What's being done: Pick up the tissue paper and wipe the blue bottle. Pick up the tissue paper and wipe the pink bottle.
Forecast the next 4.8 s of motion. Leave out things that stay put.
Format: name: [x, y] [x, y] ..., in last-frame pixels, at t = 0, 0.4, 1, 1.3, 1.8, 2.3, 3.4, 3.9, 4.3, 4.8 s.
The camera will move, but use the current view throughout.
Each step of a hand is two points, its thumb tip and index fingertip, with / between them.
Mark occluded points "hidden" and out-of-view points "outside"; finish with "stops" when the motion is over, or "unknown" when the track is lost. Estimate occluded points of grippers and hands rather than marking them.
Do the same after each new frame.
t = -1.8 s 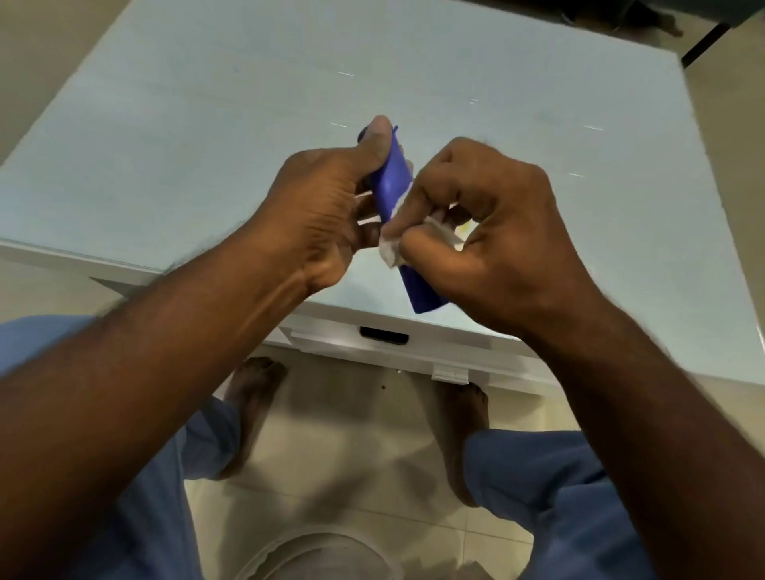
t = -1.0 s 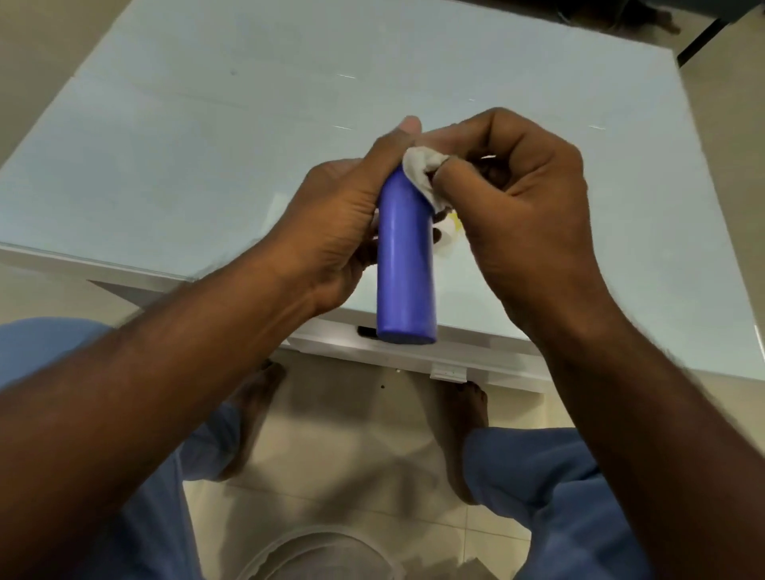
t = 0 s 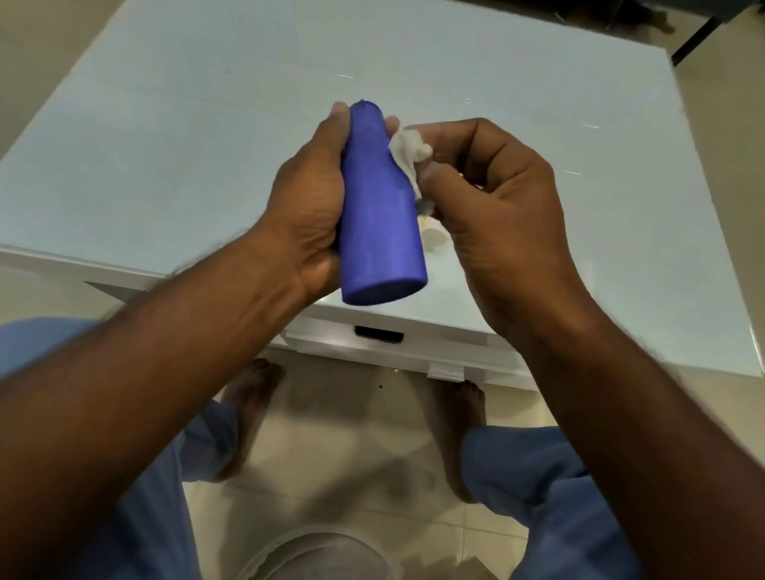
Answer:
blue bottle: [378, 209] [332, 168] [319, 156] [315, 190] [309, 241] [319, 200] hidden [287, 201] stops
pink bottle: hidden hidden [385, 198] [385, 198] [385, 198] [385, 198] [385, 198] [387, 226] [386, 196] [394, 220]
crumpled white tissue: [409, 157] [395, 167] [485, 134] [466, 146] [467, 147] [444, 213] [458, 218] [452, 223] [484, 180] [440, 161]
left hand: [348, 113]/[396, 136] [263, 89]/[315, 105] [353, 154]/[315, 147] [345, 184]/[316, 143] [320, 295]/[313, 200] [341, 251]/[318, 171] [365, 238]/[344, 159] [376, 235]/[421, 192] [405, 203]/[395, 189] [398, 149]/[422, 179]
right hand: [415, 155]/[410, 157] [412, 171]/[410, 165] [497, 120]/[497, 118] [481, 128]/[480, 126] [483, 119]/[483, 121] [447, 189]/[452, 187] [458, 196]/[460, 198] [460, 203]/[457, 205] [495, 151]/[500, 144] [437, 162]/[442, 135]

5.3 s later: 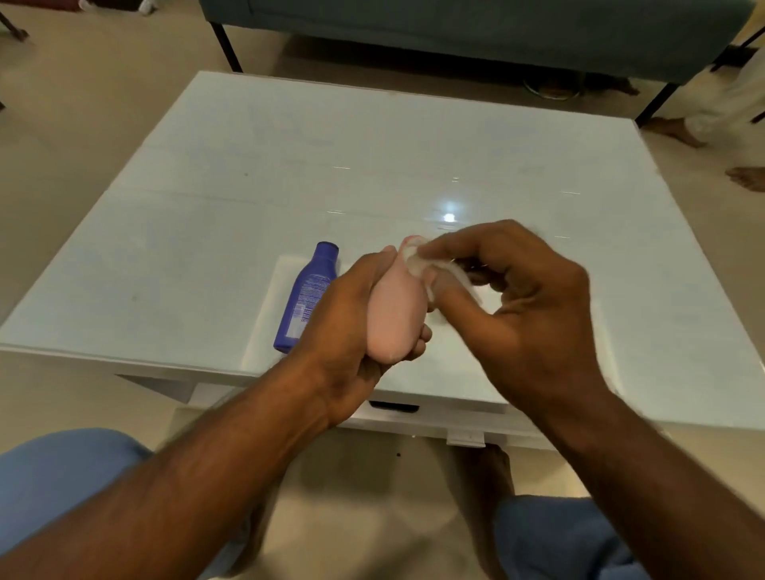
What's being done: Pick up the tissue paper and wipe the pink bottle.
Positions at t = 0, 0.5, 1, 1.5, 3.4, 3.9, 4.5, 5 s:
pink bottle: [397, 305] [388, 282] [387, 294] [399, 304] [391, 289] [389, 283] [407, 300] [414, 292]
crumpled white tissue: [434, 270] [401, 340] [407, 302] [434, 271] hidden [394, 346] [440, 277] [444, 256]
left hand: [395, 251]/[422, 268] [386, 243]/[424, 267] [386, 248]/[410, 267] [398, 253]/[404, 267] [391, 240]/[425, 266] [388, 237]/[427, 264] [394, 252]/[397, 261] [398, 232]/[390, 248]
right hand: [435, 278]/[432, 259] [401, 327]/[389, 312] [414, 304]/[397, 284] [436, 276]/[439, 260] unknown

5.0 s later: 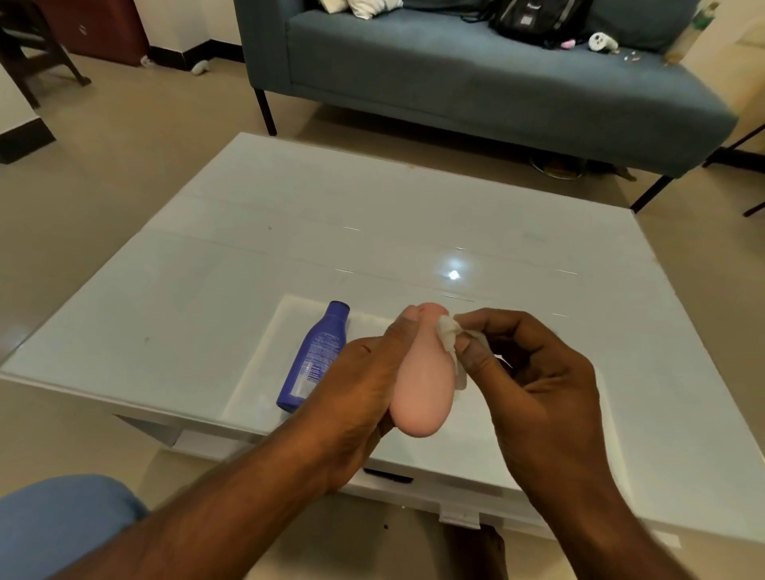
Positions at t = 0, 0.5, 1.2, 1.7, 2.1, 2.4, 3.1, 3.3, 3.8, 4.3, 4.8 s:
pink bottle: [424, 373] [375, 348] [386, 388] [375, 373] [382, 377] [420, 425] [393, 369] [386, 370] [374, 367] [424, 402] [433, 405]
crumpled white tissue: [455, 341] [399, 412] [413, 399] [389, 439] [388, 468] [439, 379] [394, 443] [417, 404] [388, 435] [468, 352] [457, 374]
left hand: [415, 316]/[404, 327] [369, 300]/[386, 311] [390, 304]/[431, 334] [378, 300]/[428, 343] [376, 294]/[410, 318] [408, 335]/[455, 354] [373, 308]/[423, 325] [369, 305]/[422, 326] [354, 314]/[398, 323] [432, 327]/[465, 359] [466, 378]/[472, 410]
right hand: [467, 339]/[463, 324] [410, 406]/[401, 392] [415, 390]/[417, 385] [394, 434]/[381, 426] [383, 462]/[371, 456] [444, 384]/[427, 367] [401, 439]/[385, 435] [423, 400]/[416, 397] [398, 434]/[379, 428] [475, 346]/[470, 329] [464, 360]/[450, 352]

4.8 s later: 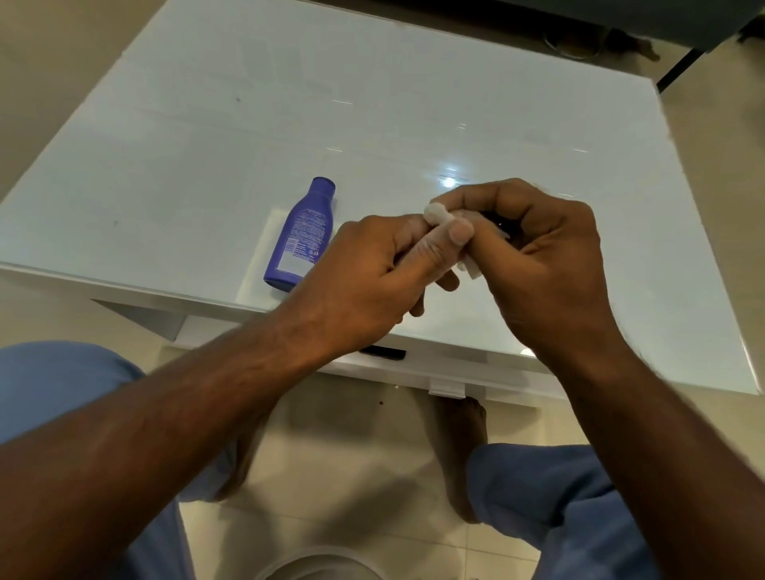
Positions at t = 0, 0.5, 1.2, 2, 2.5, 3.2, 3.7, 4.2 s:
pink bottle: [423, 254] [434, 253] [417, 244] [410, 245] [394, 251] [388, 249] [381, 247] [403, 250]
crumpled white tissue: [449, 230] [480, 232] [494, 187] [454, 199] [439, 196] [416, 192] [429, 234] [458, 207]
left hand: [459, 222]/[464, 261] [433, 185]/[468, 255] [397, 159]/[461, 215] [390, 162]/[441, 228] [366, 150]/[415, 256] [373, 159]/[448, 207] [402, 166]/[436, 236] [384, 152]/[463, 223]
right hand: [457, 213]/[442, 206] [498, 202]/[472, 196] [495, 187]/[508, 151] [461, 211]/[450, 177] [414, 244]/[402, 220] [452, 218]/[441, 200] [444, 236]/[443, 221] [446, 205]/[468, 184]

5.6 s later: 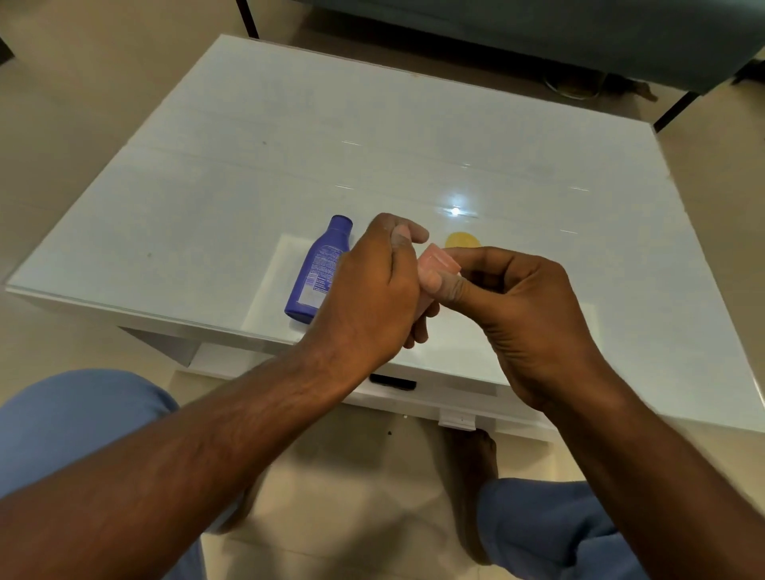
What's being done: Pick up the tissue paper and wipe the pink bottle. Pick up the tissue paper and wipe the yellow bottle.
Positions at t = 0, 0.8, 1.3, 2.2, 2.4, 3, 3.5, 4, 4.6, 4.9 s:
pink bottle: [428, 287] [438, 246] [449, 249] [393, 270] [394, 269] [392, 277] [392, 277] [392, 277] hidden hidden
yellow bottle with white cap: [461, 243] [461, 243] [461, 243] [461, 243] [461, 243] [461, 243] [453, 265] [463, 259] [450, 290] [430, 290]
crumpled white tissue: hidden [479, 259] [482, 273] [503, 251] [495, 283] [484, 283] hidden hidden [527, 256] [503, 240]
left hand: [405, 228]/[418, 229] [434, 258]/[438, 246] [432, 266]/[438, 219] [386, 281]/[390, 253] [389, 291]/[394, 257] [361, 309]/[371, 258] [364, 318]/[381, 261] [365, 316]/[379, 264] [440, 298]/[444, 233] [435, 283]/[432, 267]
right hand: [437, 275]/[432, 258] [495, 232]/[478, 222] [491, 250]/[482, 245] [517, 247]/[516, 226] [515, 277]/[489, 272] [478, 271]/[464, 267] [432, 297]/[459, 266] [443, 283]/[485, 264] [485, 267]/[485, 260] [528, 229]/[512, 202]

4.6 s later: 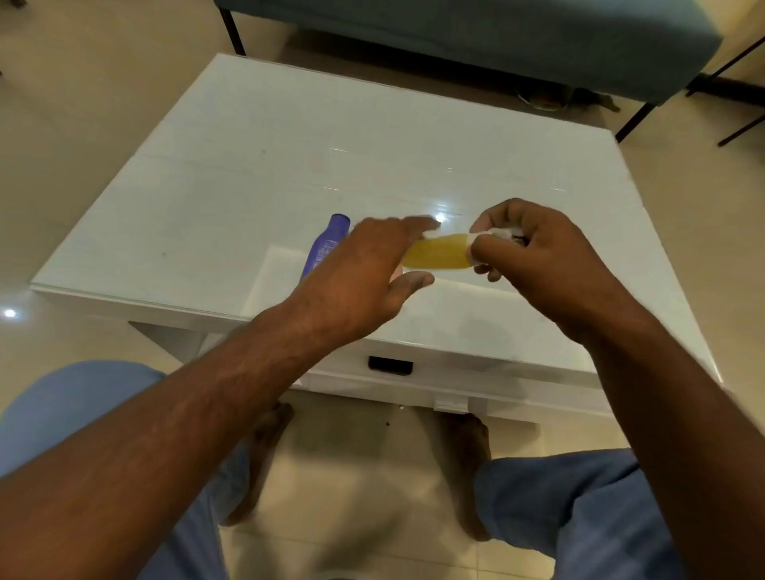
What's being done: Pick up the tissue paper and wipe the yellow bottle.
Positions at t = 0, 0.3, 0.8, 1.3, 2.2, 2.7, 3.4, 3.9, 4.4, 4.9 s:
yellow bottle with white cap: [445, 251] [429, 255] [430, 230] [444, 224] [409, 231] [412, 241] [410, 252] [410, 242] [418, 250] [416, 240]
crumpled white tissue: [504, 236] [484, 225] [424, 232] [461, 228] [398, 256] [420, 246] [421, 243] [403, 278] [432, 236] [403, 253]
left hand: [434, 274]/[435, 221] [429, 262]/[425, 251] [424, 241]/[427, 249] [437, 242]/[429, 243] [387, 221]/[411, 239] [389, 216]/[407, 235] [397, 227]/[410, 249] [387, 225]/[411, 245] [386, 218]/[407, 237] [399, 212]/[411, 239]
right hand: [470, 246]/[470, 242] [505, 214]/[490, 193] [435, 250]/[430, 219] [467, 220]/[463, 209] [396, 277]/[398, 272] [424, 238]/[430, 226] [431, 245]/[426, 234] [405, 275]/[394, 265] [446, 234]/[436, 222] [422, 261]/[415, 253]

